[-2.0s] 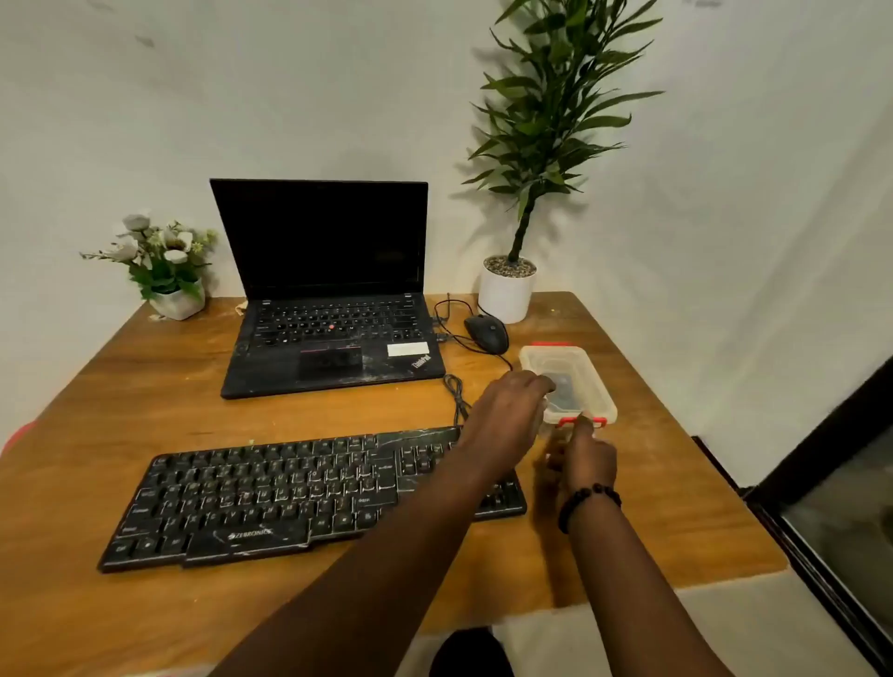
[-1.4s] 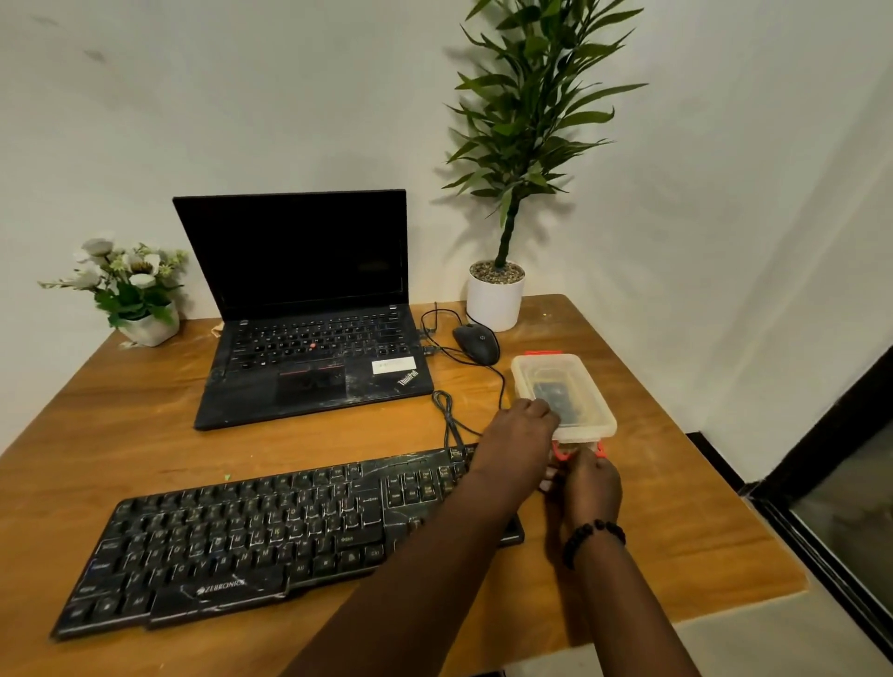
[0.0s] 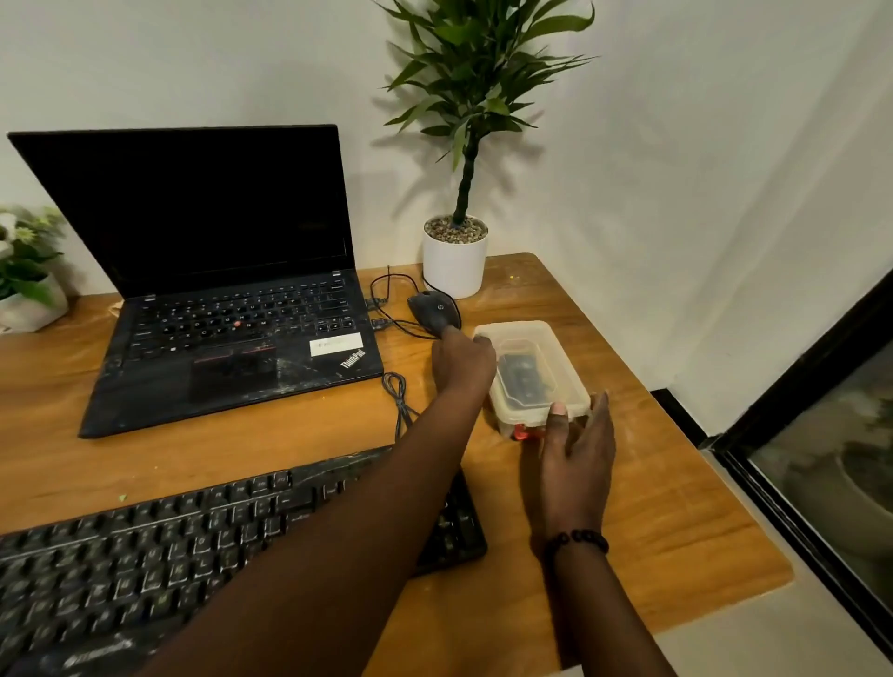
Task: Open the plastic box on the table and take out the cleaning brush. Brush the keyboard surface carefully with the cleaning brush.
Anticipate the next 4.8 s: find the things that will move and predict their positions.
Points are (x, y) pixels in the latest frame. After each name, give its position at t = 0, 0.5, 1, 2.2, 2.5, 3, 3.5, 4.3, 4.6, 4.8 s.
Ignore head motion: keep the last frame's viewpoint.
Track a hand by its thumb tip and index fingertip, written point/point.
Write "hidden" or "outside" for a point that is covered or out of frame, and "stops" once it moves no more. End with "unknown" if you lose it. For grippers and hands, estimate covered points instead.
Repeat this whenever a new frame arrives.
translucent plastic lid: (530, 368) (521, 357) (620, 362) (623, 459) stops
black cleaning brush: (523, 377) (523, 377) (523, 377) (523, 377) (508, 381) (517, 348) (487, 419) (527, 485) (513, 503) (526, 509)
black wired keyboard: (195, 558) (195, 558) (195, 558) (195, 558) (195, 558) (195, 558) (195, 558) (195, 558) (195, 558) (207, 577)
left hand: (479, 337)/(467, 342) (489, 363)/(482, 359) (567, 374)/(557, 354) (496, 424)/(498, 387) (472, 436)/(502, 398) (466, 425)/(490, 391) (491, 366)/(482, 403) (404, 526)/(368, 421) (357, 613)/(345, 446) (351, 609)/(348, 443)
right hand: (558, 405)/(605, 385) (549, 408)/(584, 379) (638, 400)/(655, 386) (567, 406)/(570, 394) (520, 376)/(535, 373) (509, 338)/(506, 348) (474, 427)/(461, 409) (494, 499)/(518, 449) (477, 515)/(510, 487) (488, 526)/(524, 483)

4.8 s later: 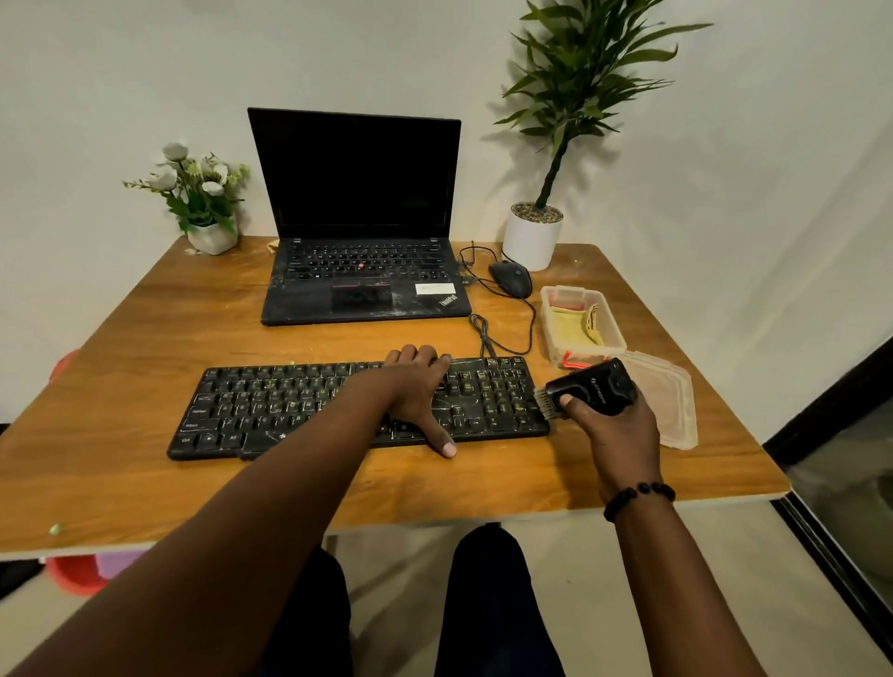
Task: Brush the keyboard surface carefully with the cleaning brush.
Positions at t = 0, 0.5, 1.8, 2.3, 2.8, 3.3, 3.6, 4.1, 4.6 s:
black cleaning brush: (587, 389) (577, 371) (511, 344) (493, 362) (493, 342) (510, 347) (508, 348) (499, 359) (494, 369)
black wired keyboard: (361, 408) (351, 423) stops
left hand: (451, 449)/(449, 350) (438, 474)/(446, 366) stops
right hand: (560, 396)/(587, 376) (555, 388)/(576, 353) (505, 370)/(514, 342) (494, 389)/(496, 360) (494, 363)/(500, 334) (505, 371)/(510, 342) (503, 371)/(510, 343) (499, 385)/(501, 356) (492, 400)/(492, 371)

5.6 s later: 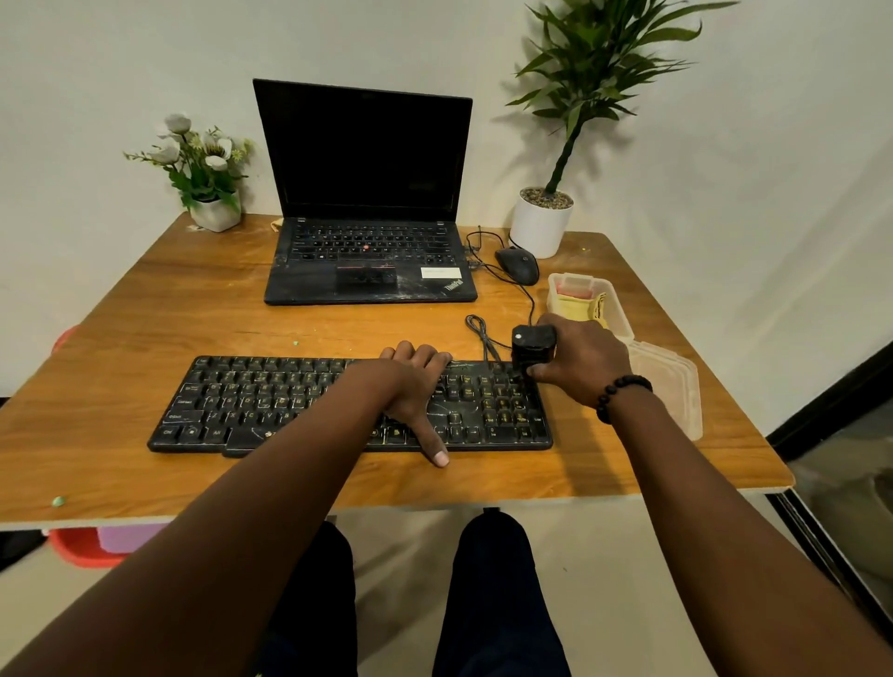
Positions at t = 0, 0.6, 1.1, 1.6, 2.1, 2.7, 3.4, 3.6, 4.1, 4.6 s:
black cleaning brush: (532, 349) (540, 357) (538, 363) (532, 372) (543, 371) (552, 390) (533, 377) (522, 403) (513, 395) (510, 360)
right hand: (523, 371)/(532, 341) (531, 377)/(542, 348) (527, 385)/(535, 353) (522, 399)/(527, 365) (525, 390)/(538, 357) (529, 413)/(542, 379) (514, 400)/(522, 369) (502, 419)/(507, 384) (496, 414)/(501, 380) (500, 390)/(504, 357)

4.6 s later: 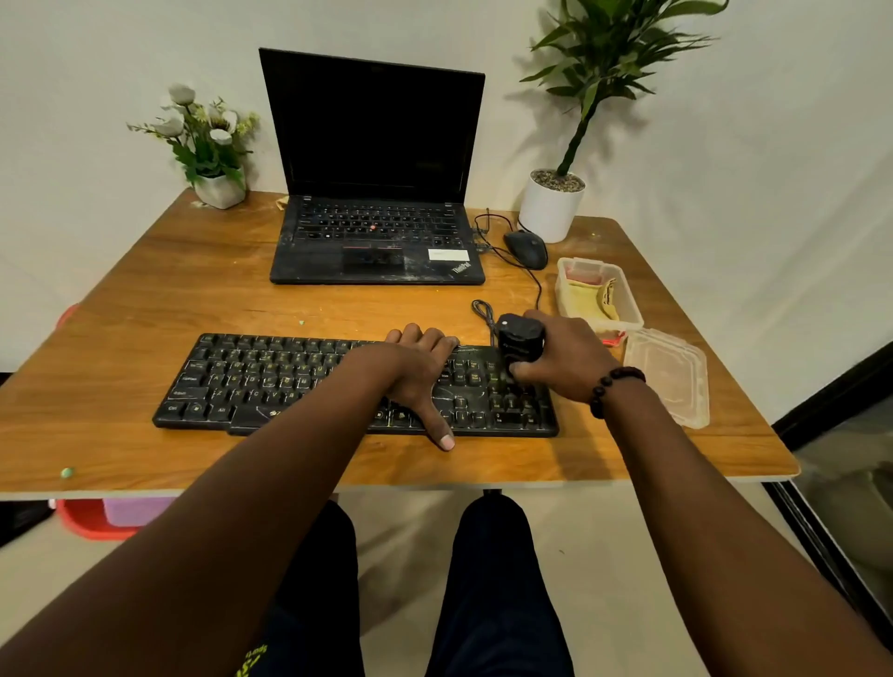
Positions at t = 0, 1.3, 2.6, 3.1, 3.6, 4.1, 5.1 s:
black cleaning brush: (519, 343) (501, 329) (488, 311) (488, 323) (475, 325) (466, 315) (439, 325)
left hand: (447, 445)/(457, 336) (446, 446)/(458, 335) (450, 446)/(457, 338) (402, 444)/(410, 333) stops
right hand: (509, 373)/(513, 340) (490, 359)/(496, 329) (479, 340)/(486, 310) (480, 348)/(485, 319) (469, 347)/(472, 317) (461, 343)/(464, 314) (432, 345)/(434, 314)

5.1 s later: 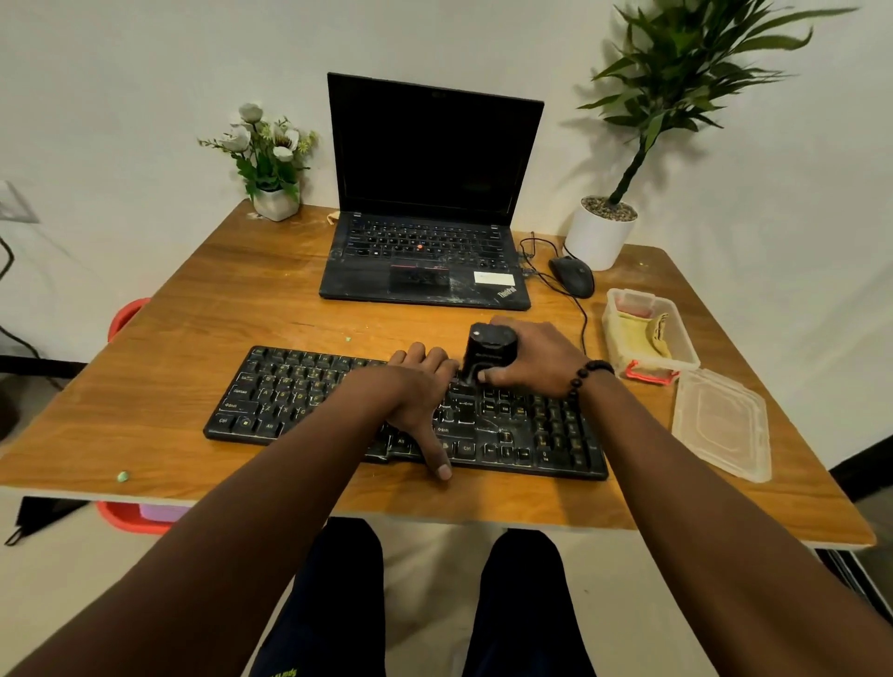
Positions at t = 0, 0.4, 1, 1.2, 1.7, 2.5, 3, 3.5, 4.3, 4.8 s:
black cleaning brush: (488, 353) (497, 335) (556, 350) (551, 363) (546, 367) (548, 370) (547, 391) (566, 392) (588, 440) (586, 430)
left hand: (445, 472)/(458, 358) (445, 473)/(458, 361) (479, 477)/(476, 360) stops
right hand: (481, 373)/(484, 341) (486, 363)/(493, 331) (534, 357)/(555, 348) (527, 377)/(549, 364) (523, 384)/(540, 378) (523, 382)/(545, 380) (524, 407)/(540, 398) (544, 404)/(558, 392) (555, 443)/(579, 426) (555, 437)/(574, 421)

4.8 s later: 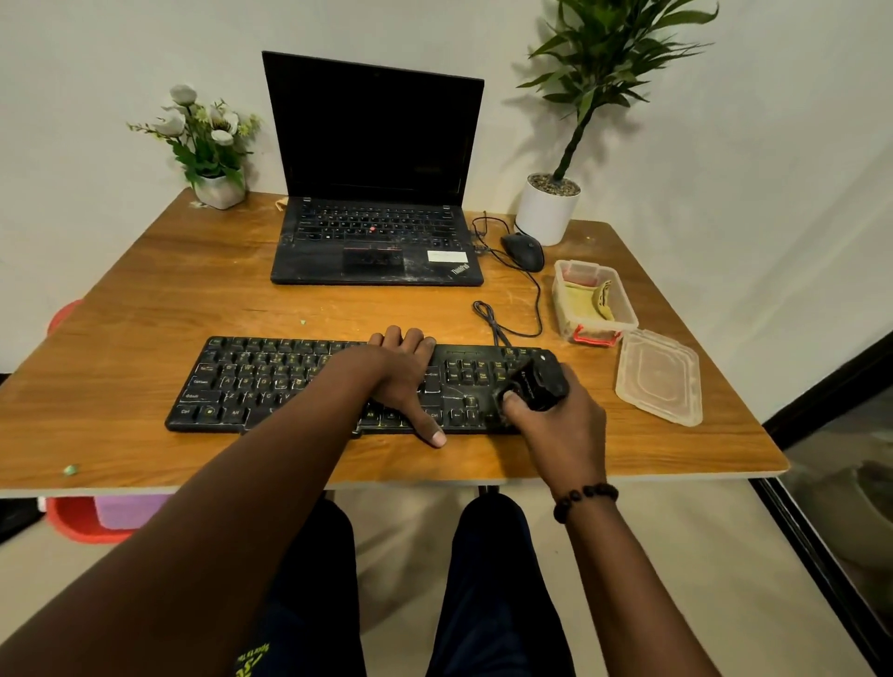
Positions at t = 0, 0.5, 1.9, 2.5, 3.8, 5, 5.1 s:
black cleaning brush: (532, 387) (505, 416) (505, 362) (485, 376) (476, 364) (466, 359) (465, 361)
right hand: (504, 396)/(520, 380) (481, 419)/(502, 405) (484, 373)/(497, 350) (470, 392)/(476, 365) (464, 393)/(467, 353) (460, 385)/(460, 357) (459, 388)/(464, 363)

